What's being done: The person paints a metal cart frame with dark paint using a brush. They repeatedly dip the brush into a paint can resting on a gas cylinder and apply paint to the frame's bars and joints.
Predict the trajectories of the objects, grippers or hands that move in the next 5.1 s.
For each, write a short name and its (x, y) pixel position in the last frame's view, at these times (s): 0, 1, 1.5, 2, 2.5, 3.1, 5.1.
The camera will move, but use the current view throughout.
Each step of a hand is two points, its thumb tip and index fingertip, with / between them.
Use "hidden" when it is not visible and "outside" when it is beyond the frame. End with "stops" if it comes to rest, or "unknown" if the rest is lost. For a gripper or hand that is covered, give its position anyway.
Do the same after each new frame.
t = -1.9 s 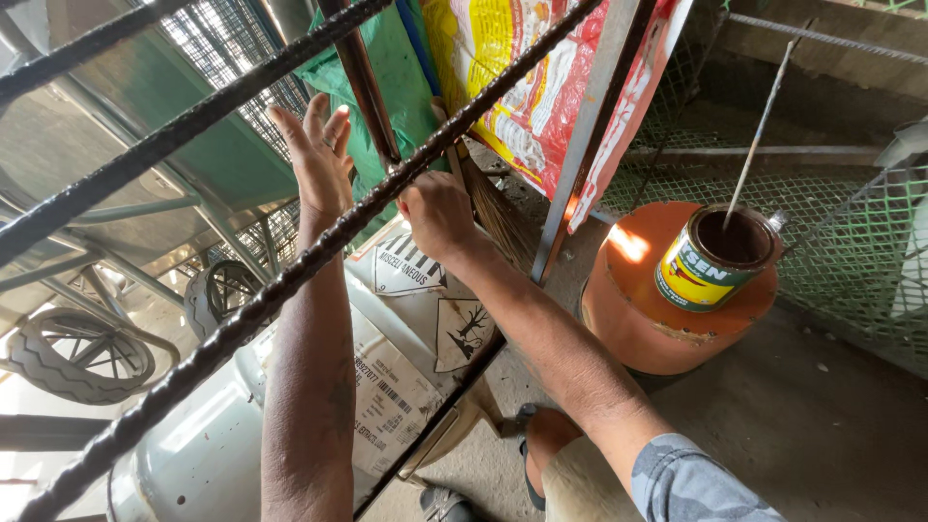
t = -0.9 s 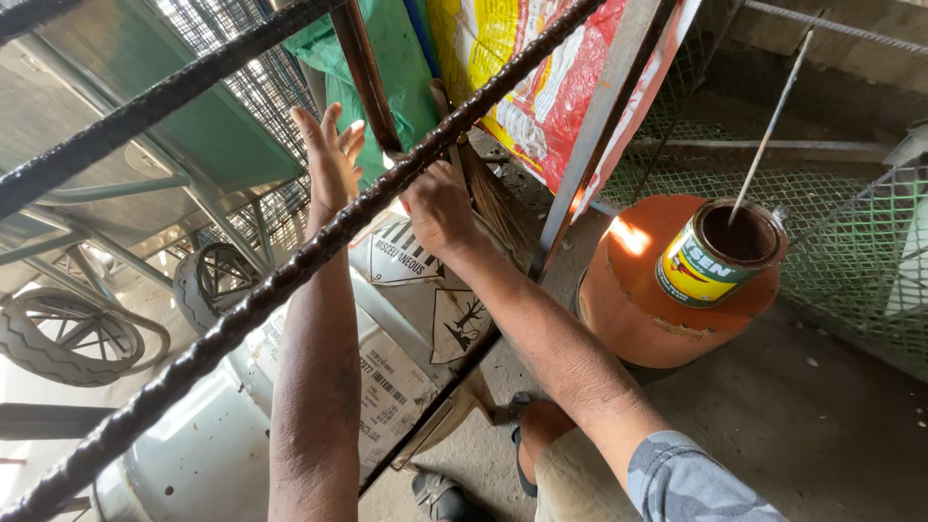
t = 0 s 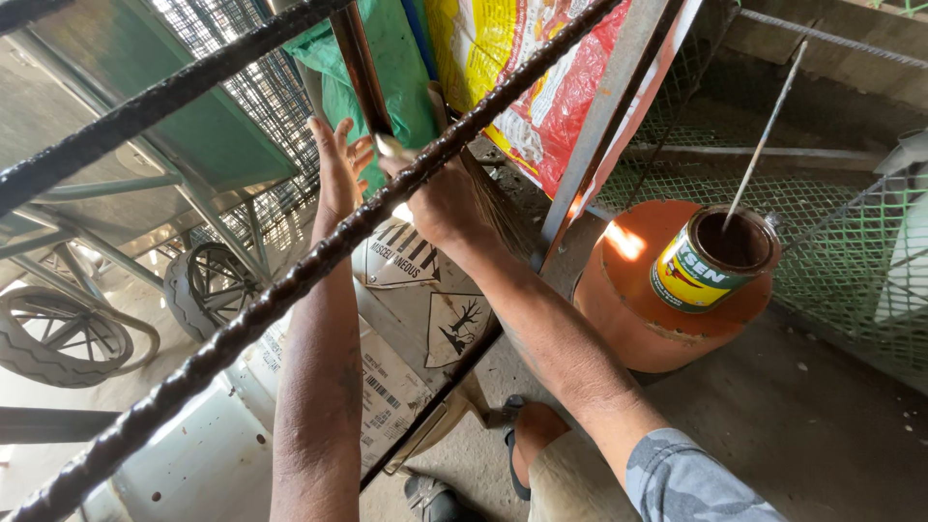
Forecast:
paintbrush with cream handle and red tip: (392, 149) (390, 139) (391, 167) (379, 110) (398, 178) (398, 167) hidden
left hand: (312, 128)/(342, 125) (312, 139)/(353, 136) (311, 143)/(353, 136) (313, 142)/(352, 141) (315, 140)/(351, 144) (318, 142)/(351, 145) (329, 142)/(359, 147)
right hand: (398, 172)/(393, 176) (398, 170)/(384, 156) (399, 182)/(388, 178) (401, 153)/(389, 140) (408, 177)/(394, 176) (407, 184)/(400, 182) outside

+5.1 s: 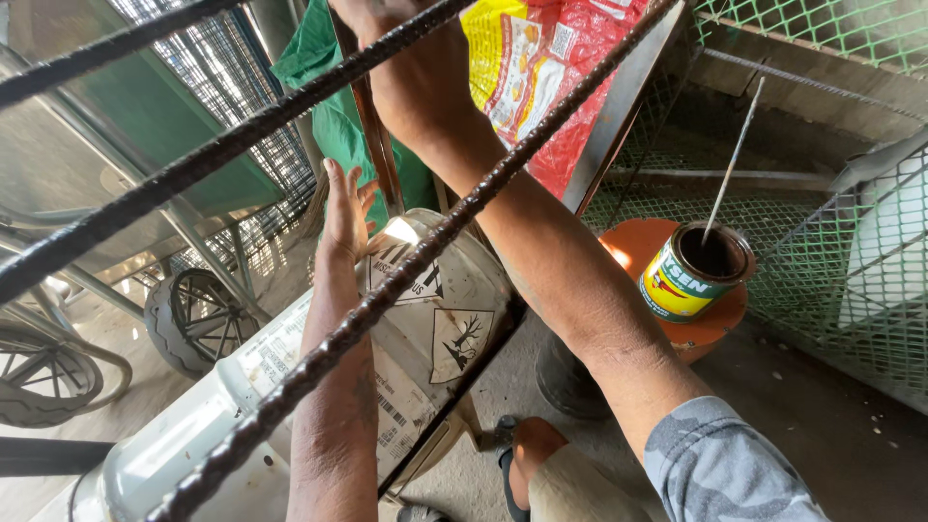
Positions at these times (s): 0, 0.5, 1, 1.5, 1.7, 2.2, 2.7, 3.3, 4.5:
paintbrush with cream handle and red tip: hidden hidden hidden (391, 134) (401, 166) (380, 112) (372, 115) (349, 41) (385, 147)
left hand: (327, 163)/(353, 168) (328, 162)/(355, 166) (330, 167)/(357, 169) (333, 168)/(359, 170) (334, 168)/(360, 171) (332, 171)/(357, 176) (300, 171)/(321, 170) (274, 109)/(318, 99) (273, 117)/(319, 103)
right hand: (354, 14)/outside (344, 18)/(342, 11) (362, 59)/(371, 59) (399, 169)/(387, 152) (413, 197)/(396, 181) (383, 110)/(380, 105) (392, 156)/(365, 134) (371, 94)/(342, 50) (400, 182)/(380, 163)

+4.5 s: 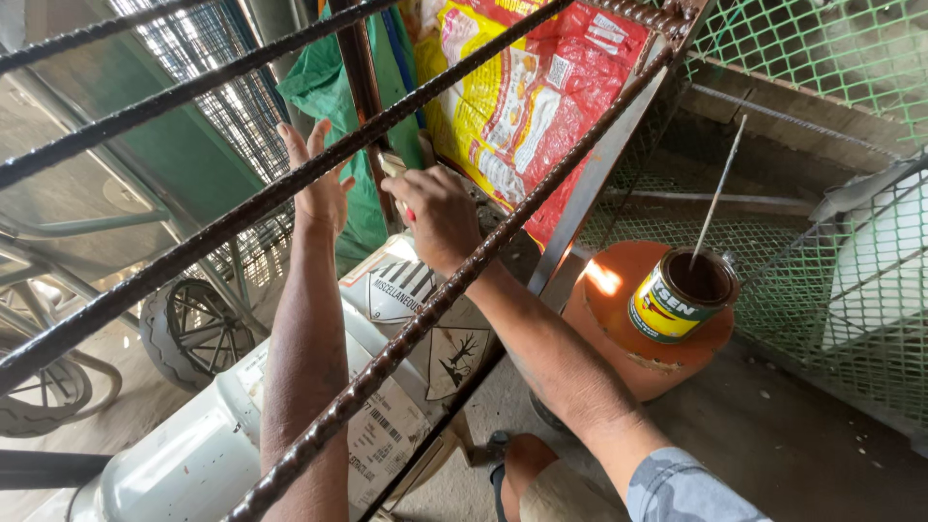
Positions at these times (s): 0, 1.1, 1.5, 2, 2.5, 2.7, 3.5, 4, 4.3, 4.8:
paintbrush with cream handle and red tip: (392, 165) (396, 156) (366, 68) (377, 147) (375, 104) (374, 83) (392, 158) (392, 181) (404, 223) (401, 208)
left hand: (281, 135)/(323, 122) (268, 146)/(314, 135) (280, 141)/(322, 130) (283, 142)/(325, 135) (297, 151)/(334, 141) (301, 155)/(332, 144) (307, 165)/(339, 151) (311, 167)/(337, 154) (315, 167)/(335, 155) (324, 170)/(346, 160)
right hand: (405, 199)/(386, 180) (400, 157)/(376, 140) (387, 119)/(359, 88) (383, 159)/(373, 156) unknown

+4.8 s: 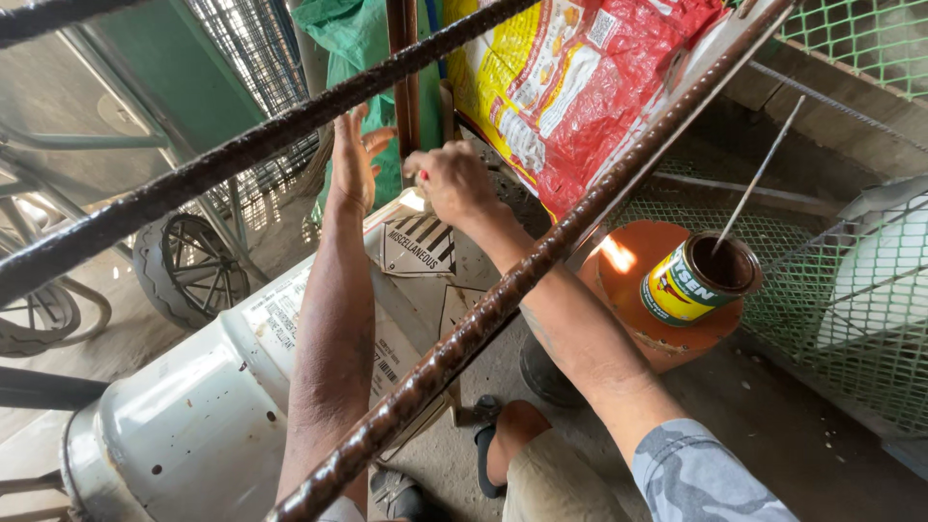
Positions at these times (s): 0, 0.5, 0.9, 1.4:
paintbrush with cream handle and red tip: (418, 168) (415, 143) (412, 166) (411, 169)
right hand: (417, 179)/(410, 179) (426, 160)/(414, 158) (425, 171)/(410, 177) (422, 175)/(409, 180)

